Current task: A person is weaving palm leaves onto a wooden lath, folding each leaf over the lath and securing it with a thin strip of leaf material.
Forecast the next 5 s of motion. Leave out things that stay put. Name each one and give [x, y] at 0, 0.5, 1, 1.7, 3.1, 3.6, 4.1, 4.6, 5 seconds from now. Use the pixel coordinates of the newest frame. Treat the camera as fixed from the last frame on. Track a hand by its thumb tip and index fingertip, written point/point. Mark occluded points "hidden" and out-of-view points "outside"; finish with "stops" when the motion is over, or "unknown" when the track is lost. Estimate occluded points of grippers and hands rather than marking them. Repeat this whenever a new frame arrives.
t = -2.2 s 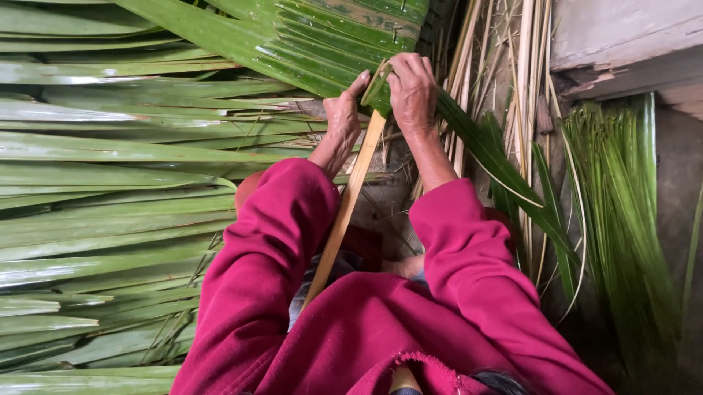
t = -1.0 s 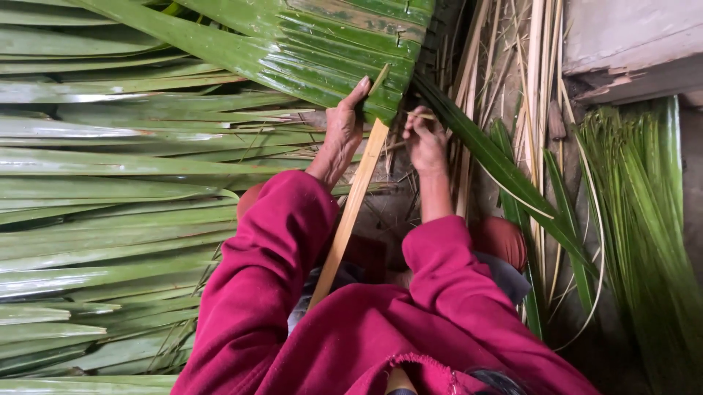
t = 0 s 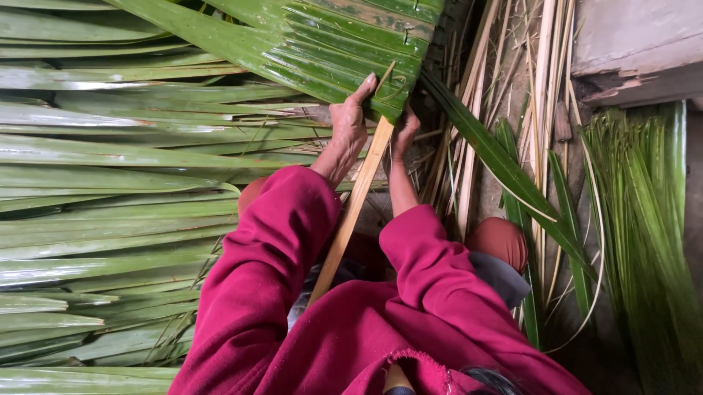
palm leaf panel on wooden lath: [351, 46] [354, 46] [351, 48] [348, 50] [331, 46] [332, 46] [330, 44] [338, 40] [341, 41]
thin leaf stitching strip: [386, 76] [387, 77] [387, 78] [385, 82] [377, 73] [369, 86] [363, 120] [382, 67] [378, 72]
left hand: [378, 75]/[369, 87] [377, 82]/[366, 91] [376, 83]/[367, 91] [370, 84]/[371, 96] [358, 93]/[373, 63] [365, 97]/[372, 63] [362, 99]/[372, 63] [353, 98]/[374, 66] [355, 99]/[374, 66]
right hand: [391, 101]/[383, 106] [391, 102]/[389, 105] [407, 101]/[413, 84] [387, 103]/[389, 101] [367, 108]/[363, 101] [356, 118]/[352, 113] [358, 133]/[353, 131] [406, 49]/[397, 38] [387, 54]/[379, 53]

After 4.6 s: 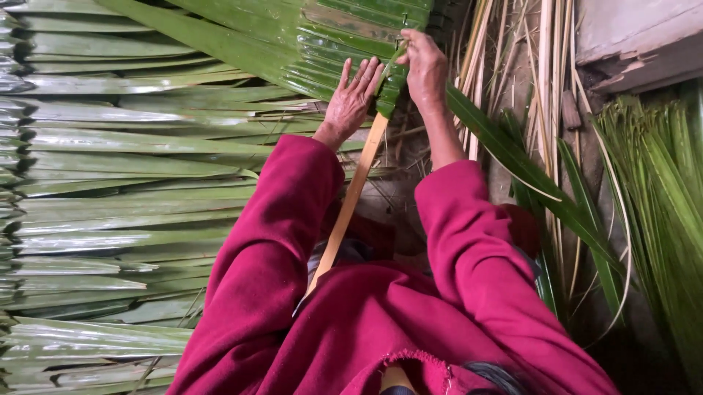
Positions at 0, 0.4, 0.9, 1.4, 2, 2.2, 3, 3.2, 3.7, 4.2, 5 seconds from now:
thin leaf stitching strip: [389, 64] [385, 69] [384, 73] [380, 79] [379, 77] [379, 80] [380, 95] [377, 94] [372, 99] [370, 100] [356, 93]
left hand: [361, 95]/[381, 64] [363, 96]/[381, 63] [363, 97]/[382, 65] [360, 96]/[378, 65] [363, 96]/[382, 65] [371, 96]/[379, 63] [370, 94]/[379, 63] [370, 94]/[379, 63] [369, 95]/[376, 63] [365, 95]/[376, 64] [337, 106]/[345, 66]
right hand: [410, 44]/[401, 33] [392, 50]/[384, 49] [394, 60]/[387, 59] [374, 97]/[377, 97] [371, 97]/[376, 98] [368, 102]/[376, 107] [366, 109]/[374, 114] [363, 112]/[371, 118] [361, 120]/[369, 124] [359, 122]/[365, 126] [464, 133]/[476, 110]

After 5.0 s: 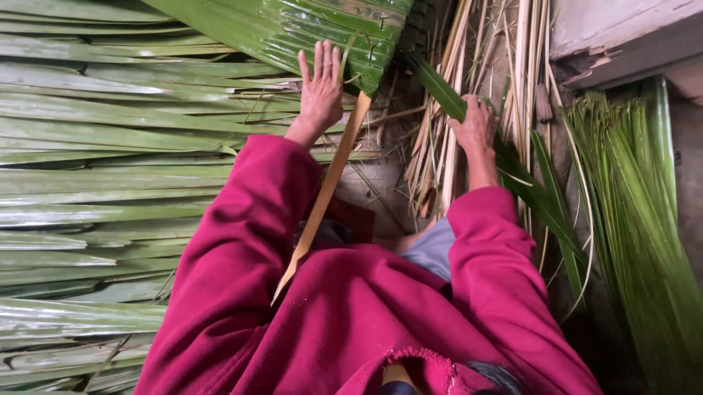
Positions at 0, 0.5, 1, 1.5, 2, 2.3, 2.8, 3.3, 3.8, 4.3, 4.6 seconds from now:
palm leaf panel on wooden lath: [327, 25] [315, 97] stops
long green palm leaf: [500, 159] [478, 186] [438, 204] [433, 192] [449, 183] [455, 173] [445, 162] [421, 155] [397, 149] [382, 138] [376, 134]
long green palm leaf: [512, 195] [512, 195] [501, 170] [512, 156] [484, 130] [462, 130] [463, 150] [438, 140] [412, 138] [395, 128] [387, 125]
left hand: [326, 90]/[334, 48] [405, 158]/[393, 129] [388, 148]/[391, 139] [367, 123]/[375, 120] [400, 105]/[409, 97] [401, 106]/[414, 100] [399, 109]/[408, 111] [343, 108]/[347, 110] [312, 106]/[310, 113] [307, 94]/[305, 101] [310, 95]/[302, 102]
right hand: [452, 123]/[464, 100] [445, 186]/[452, 154] [492, 170]/[508, 158] [507, 174]/[521, 158] [472, 122]/[478, 93] [452, 113]/[453, 94] [433, 120]/[430, 103] [419, 126]/[417, 107] [405, 130]/[404, 119] [399, 121]/[403, 124] [384, 128]/[395, 135]

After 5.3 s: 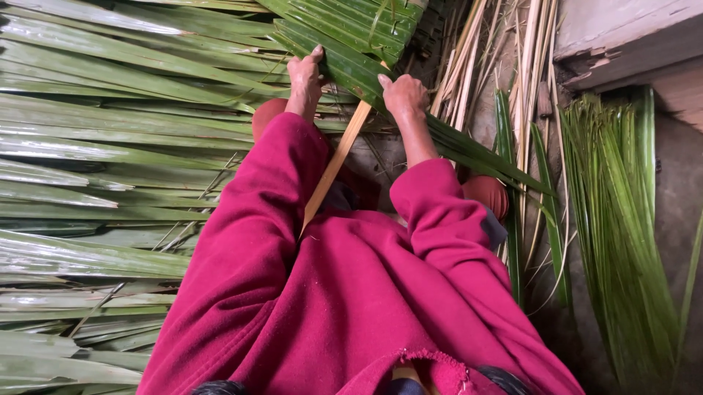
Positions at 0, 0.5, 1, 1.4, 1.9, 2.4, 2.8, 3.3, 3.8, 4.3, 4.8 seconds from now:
long green palm leaf: [382, 99] [385, 102] [387, 101] [385, 103] [383, 106] [379, 106] [376, 101] [351, 85] [330, 67] [313, 68] [314, 70]
long green palm leaf: [393, 90] [394, 95] [395, 93] [394, 96] [389, 98] [384, 97] [381, 90] [358, 74] [341, 57] [330, 62] [330, 61]
left hand: [317, 47]/[313, 55] [362, 63]/[359, 80] [364, 66]/[366, 80] [366, 71]/[365, 88] [368, 80]/[359, 89] [369, 79]/[360, 90] [378, 77]/[352, 112] [351, 60]/[330, 74] [325, 43]/[330, 51] [321, 51]/[322, 67] [321, 51]/[326, 60]
right hand: [382, 77]/[396, 98] [380, 76]/[400, 88] [377, 70]/[404, 82] [379, 76]/[397, 91] [378, 85]/[391, 95] [382, 88]/[379, 96] [383, 80]/[386, 85] [383, 83]/[392, 88] [383, 78]/[391, 85] [390, 80]/[395, 90] [399, 78]/[394, 80]

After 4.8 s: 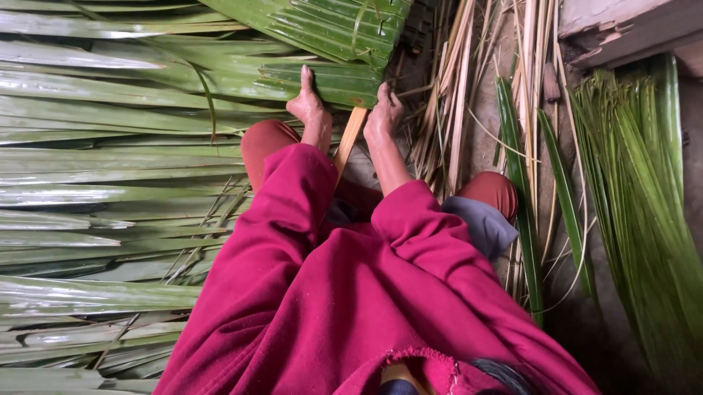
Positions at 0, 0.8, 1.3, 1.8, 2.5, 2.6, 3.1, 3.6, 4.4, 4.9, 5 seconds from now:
palm leaf panel on wooden lath: [335, 22] [335, 22] [335, 22] [335, 22] [328, 37] [328, 35] [324, 38] [322, 40] [323, 40] stops
long green palm leaf: [302, 88] [296, 71] [291, 61] [285, 62] [288, 64] stops
long green palm leaf: [316, 77] [312, 66] [308, 57] [305, 57] [305, 58] [306, 58] [302, 62] stops
left hand: [305, 68]/[313, 77] [304, 57]/[308, 66] [303, 45]/[306, 53] [299, 48]/[301, 55] [301, 50]/[306, 67] [300, 50]/[304, 61] [341, 67]/[345, 70] [338, 66]/[342, 71] [339, 64]/[343, 73] [342, 65]/[347, 72] [342, 63]/[349, 75]
right hand: [386, 85]/[383, 87] [382, 80]/[382, 86] [379, 81]/[380, 79] [389, 68]/[382, 68] [363, 61]/[385, 68] [365, 61]/[385, 67] [365, 59]/[371, 64] [369, 72]/[370, 70] [370, 71]/[371, 69] [380, 23]/[379, 3] [376, 20]/[371, 2]

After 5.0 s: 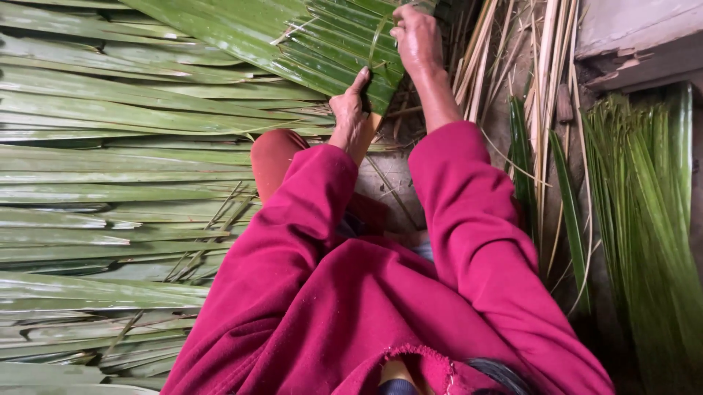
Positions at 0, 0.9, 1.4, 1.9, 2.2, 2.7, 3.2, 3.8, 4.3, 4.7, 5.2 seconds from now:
thin leaf stitching strip: [377, 35] [385, 78] [383, 76] [380, 79] [378, 78] [375, 80] [378, 76] [380, 69] stops
right hand: [397, 30]/[394, 12] [400, 71]/[400, 66] [398, 70]/[397, 66] [395, 70]/[393, 65] [393, 71]/[392, 68] [390, 75]/[389, 72] [394, 72]/[399, 65] [382, 111]/[383, 97] [396, 113]/[392, 101] [387, 99]/[384, 94] [388, 101]/[381, 98]

